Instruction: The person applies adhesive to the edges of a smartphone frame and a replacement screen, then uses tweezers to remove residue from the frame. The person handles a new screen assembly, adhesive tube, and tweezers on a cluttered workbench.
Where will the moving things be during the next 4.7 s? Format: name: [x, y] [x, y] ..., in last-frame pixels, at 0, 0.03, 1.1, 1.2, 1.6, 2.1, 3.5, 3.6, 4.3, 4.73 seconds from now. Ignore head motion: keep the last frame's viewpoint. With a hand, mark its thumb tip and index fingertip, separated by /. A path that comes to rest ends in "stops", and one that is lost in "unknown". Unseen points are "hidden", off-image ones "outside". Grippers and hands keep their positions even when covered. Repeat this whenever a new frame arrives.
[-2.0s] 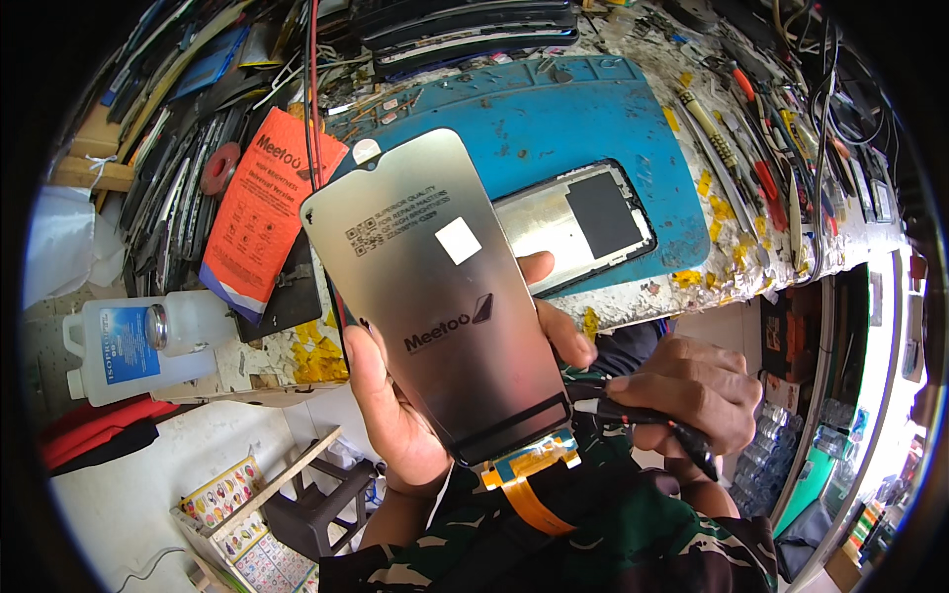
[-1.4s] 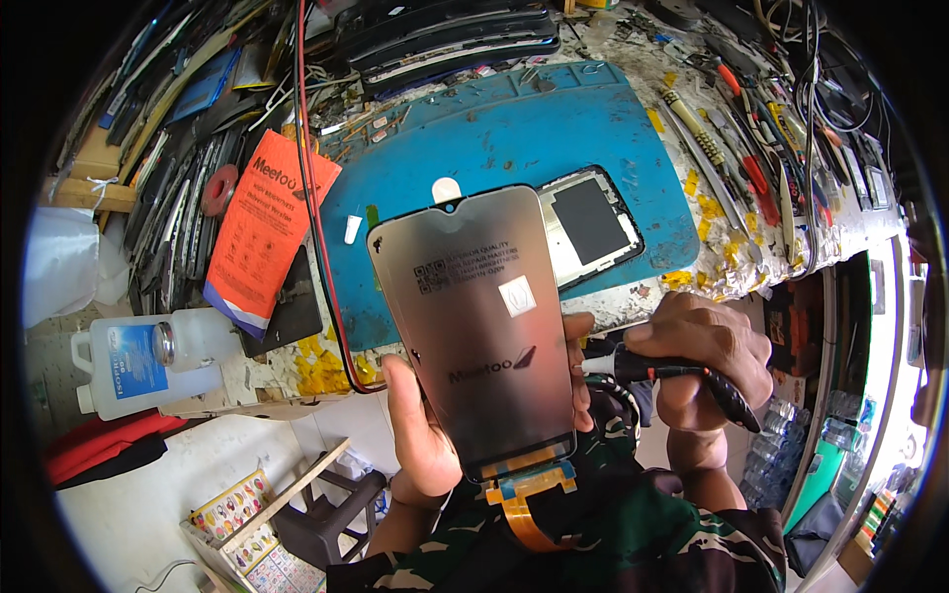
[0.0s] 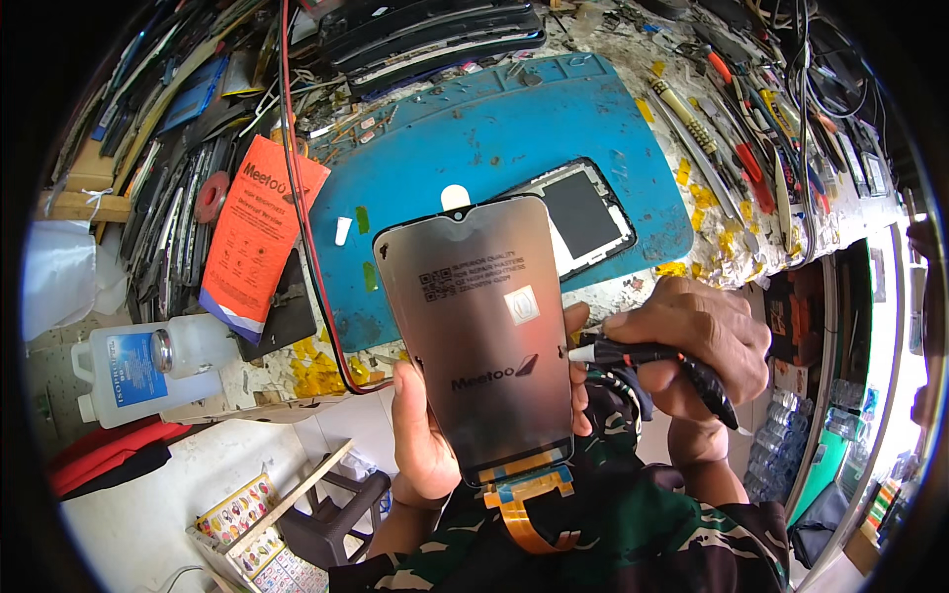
Meetoo replacement phone screen: [477, 337] [477, 336] [477, 330] [488, 330] [509, 325] [505, 320] [486, 343] [490, 344] [502, 365] [502, 364]
black adhesive tube: [660, 357] [659, 358] [672, 383] [649, 410] [579, 433] [570, 434] [675, 323] [676, 317] [718, 267] [719, 272]
left hand: [355, 349]/[524, 301] [354, 350]/[523, 301] [355, 363]/[488, 276] [349, 375]/[496, 273] [365, 367]/[527, 284] [356, 364]/[523, 288] [371, 364]/[550, 318] [379, 364]/[548, 321] [400, 398]/[566, 332] [410, 397]/[570, 336]
right hand: [610, 378]/[619, 317] [616, 384]/[619, 317] [595, 415]/[609, 345] [573, 450]/[578, 371] [526, 441]/[521, 393] [535, 429]/[512, 386] [653, 366]/[634, 287] [651, 362]/[636, 283] [637, 250]/[673, 212] [639, 248]/[677, 219]

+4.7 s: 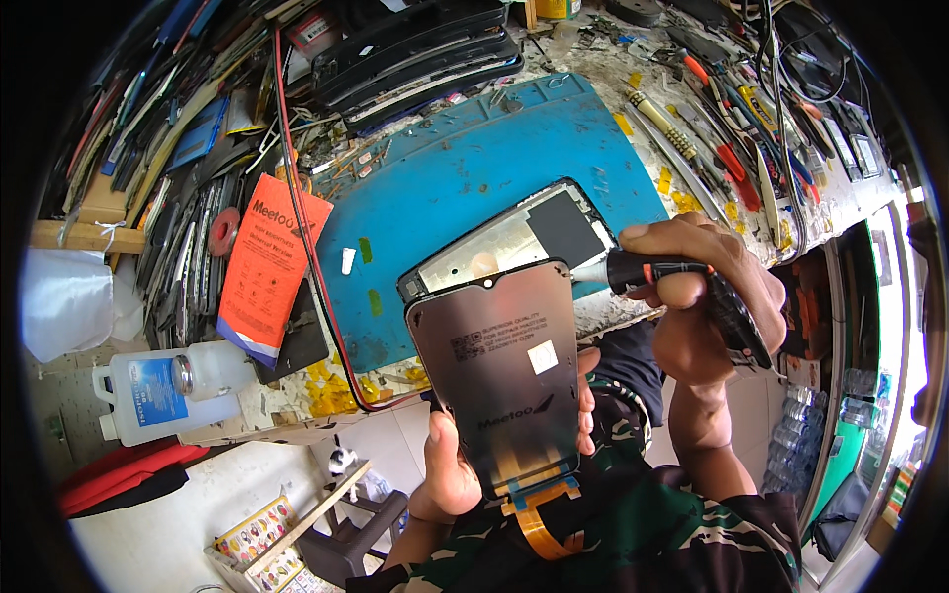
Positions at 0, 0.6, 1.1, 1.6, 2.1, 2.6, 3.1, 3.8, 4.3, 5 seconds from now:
Meetoo replacement phone screen: [498, 377] [499, 374] [474, 362] [486, 367] [435, 358] [381, 349] [315, 384] [264, 435] [250, 426] [296, 425]
black adhesive tube: [687, 276] [681, 271] [741, 250] [670, 258] [689, 206] [510, 241] [379, 318] [284, 370] [279, 354] [326, 348]
small white adhesive cap: [348, 261] [348, 261] [348, 261] [348, 261] [348, 261] [348, 261] [348, 261] [348, 261] [440, 257] [557, 345]
left hand: [413, 409]/[564, 347] [410, 406]/[564, 344] [379, 391]/[544, 333] [384, 399]/[555, 334] [343, 394]/[510, 312] [299, 390]/[410, 275] [257, 445]/[312, 298] [240, 469]/[221, 380] [227, 452]/[204, 350] [255, 460]/[220, 322]
right hand: [609, 261]/[641, 230] [603, 264]/[631, 230] [734, 233]/[669, 217] [597, 244]/[606, 214] [693, 173]/[636, 164] [537, 204]/[498, 189] [455, 333]/[467, 299] [371, 247]/[356, 236] [452, 287]/[445, 238] [554, 401]/[553, 298]

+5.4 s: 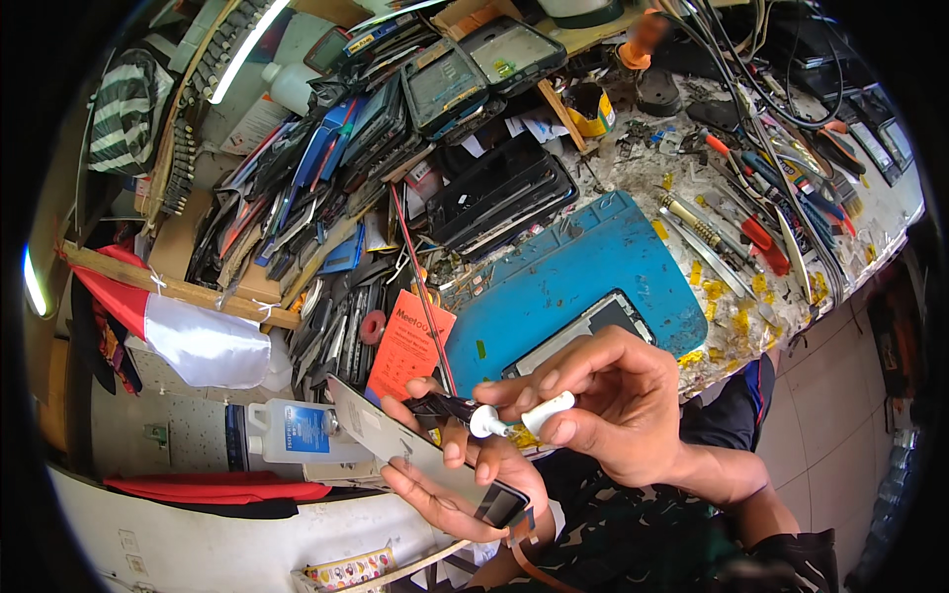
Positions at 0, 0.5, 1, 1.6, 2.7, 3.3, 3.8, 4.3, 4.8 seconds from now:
Meetoo replacement phone screen: [423, 452] [422, 452] [422, 455] [420, 458] [424, 456] [424, 453] [425, 452] [439, 451] [446, 416]
black adhesive tube: [448, 408] [444, 408] [460, 390] [456, 404] [456, 403] [456, 402] [461, 395] [488, 392] [496, 373]
small white adhesive cap: [547, 412] [540, 409] [556, 376] [543, 387] [546, 397] [543, 396] [550, 382] [542, 398] [550, 378]
left hand: [385, 471]/[387, 392] [384, 469]/[384, 392] [377, 486]/[374, 388] [381, 478]/[376, 398] [385, 477]/[382, 395] [388, 476]/[385, 391] [390, 478]/[384, 394] [398, 475]/[405, 388] [406, 441]/[422, 367]
right hand: [546, 438]/[543, 390] [540, 432]/[537, 387] [554, 399]/[554, 363] [542, 411]/[548, 368] [544, 418]/[551, 375] [543, 415]/[551, 374] [542, 401]/[554, 364] [533, 397]/[556, 377] [561, 388]/[588, 371]

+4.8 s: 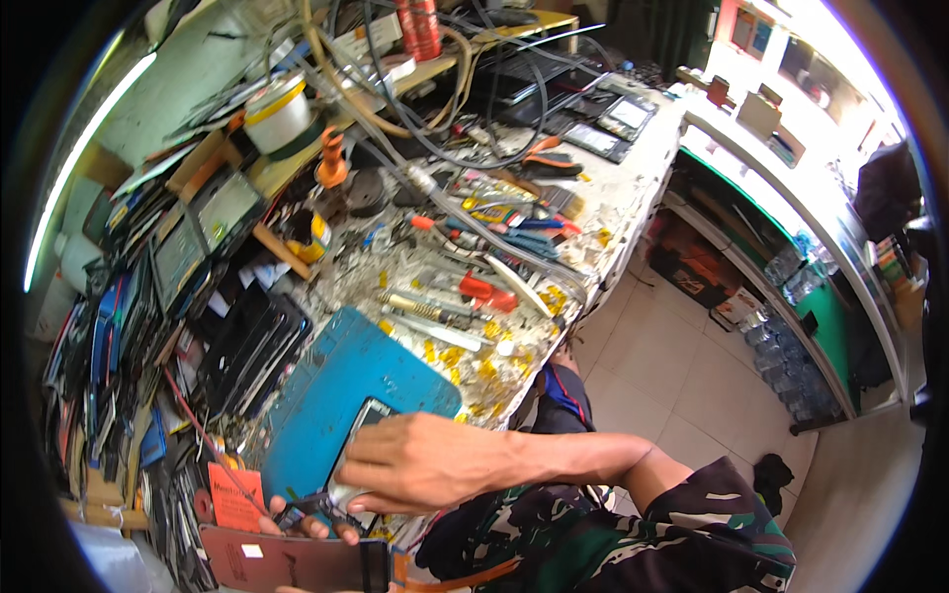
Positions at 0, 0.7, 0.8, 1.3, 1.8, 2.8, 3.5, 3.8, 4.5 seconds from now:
Meetoo replacement phone screen: [297, 562] [306, 510] [308, 511] [267, 538] [243, 567] [417, 444] [594, 342] [613, 353] [430, 439]
black adhesive tube: [311, 508] [366, 464] [370, 463] [443, 302] [438, 367] stops
small white adhesive cap: [344, 497] [410, 448] [413, 449] hidden hidden hidden hidden hidden hidden
black phone frame with silver plate: [363, 434] [363, 434] [363, 434] [363, 434] [363, 434] [363, 434] [363, 434] [363, 434] [347, 504]
left hand: outside/[255, 528] [273, 551]/[298, 466] [274, 551]/[305, 461] outside/[246, 484] outside/[168, 512] [446, 541]/[386, 396] [399, 539]/[296, 505] [390, 533]/[288, 501] [400, 558]/[245, 520]
right hand: [358, 500]/[373, 477] [402, 455]/[426, 467] [401, 448]/[426, 471] [466, 303]/[466, 296] [440, 464]/[425, 459] [480, 490]/[422, 376] [651, 311]/[555, 261] [640, 303]/[565, 284] [467, 536]/[410, 318]

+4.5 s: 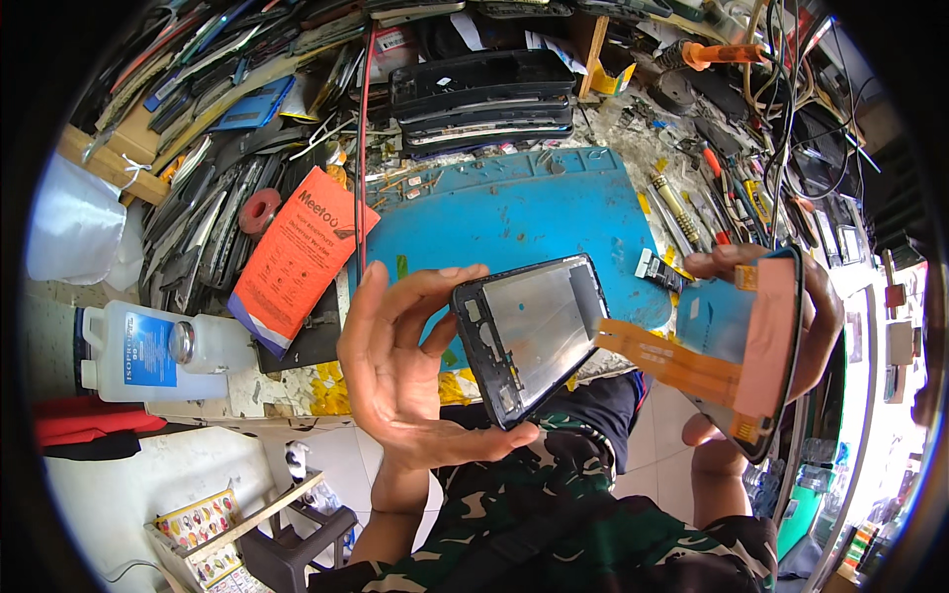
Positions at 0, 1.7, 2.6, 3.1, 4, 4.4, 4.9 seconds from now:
Meetoo replacement phone screen: [737, 348] [842, 398] [833, 404] [829, 412] [741, 216] [240, 252] [271, 257]
black phone frame with silver plate: [531, 335] [499, 347] [511, 336] [507, 344] [510, 313] stops
left hand: [548, 440]/[360, 258] [419, 424]/[302, 307] [401, 359]/[203, 319] [405, 353]/[203, 351] [456, 381]/[409, 261] [378, 389]/[219, 274] [295, 321]/[203, 260]
right hand: [670, 461]/[796, 249] [876, 427]/[873, 334] [865, 428]/[867, 346] [863, 443]/[867, 356] [837, 268]/[715, 113] [294, 363]/[225, 163] [303, 284]/[273, 80]

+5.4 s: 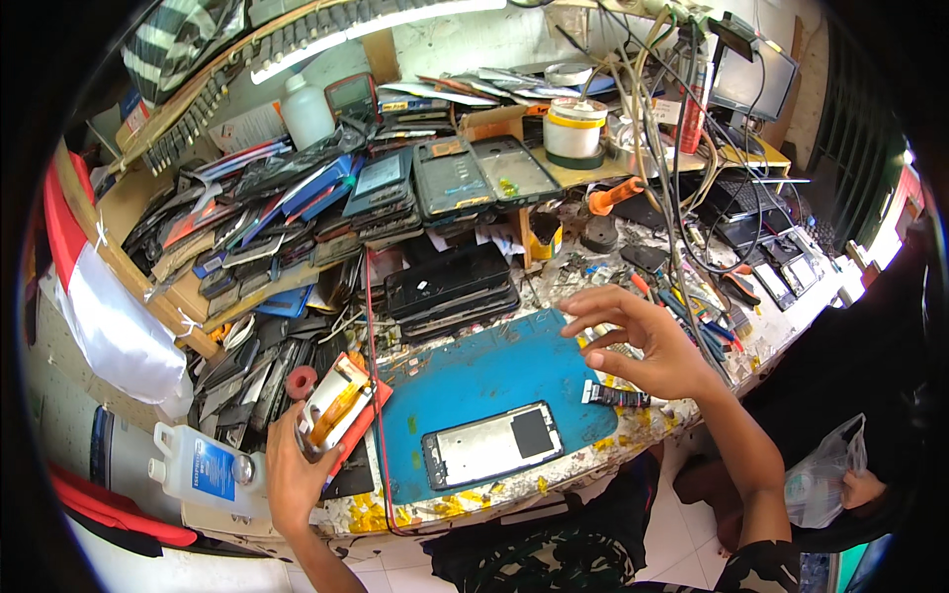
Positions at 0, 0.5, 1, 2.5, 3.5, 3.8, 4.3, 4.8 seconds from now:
Meetoo replacement phone screen: [334, 405] [346, 413] [362, 413] stops
thin yellow tape roll: [575, 119] [575, 119] [575, 119] [575, 119] [575, 119] [559, 132] [567, 130] [576, 119]
white tape roll: [578, 108] [578, 108] [572, 78] [571, 76] [571, 68] [580, 58] [579, 72] [585, 67]
left hand: [334, 455]/[301, 408] [348, 461]/[303, 408] [356, 454]/[309, 408] [353, 475]/[298, 437] [506, 260]/[500, 188] [549, 163]/[523, 138] [574, 143]/[551, 125] [551, 121]/[556, 118]
right hand: [586, 362]/[571, 306] [567, 209]/[563, 198] [567, 104]/[570, 102] [588, 93]/[594, 81] [560, 64]/[577, 77] [568, 61]/[572, 77] [576, 76]/[581, 83] [567, 77]/[590, 82]

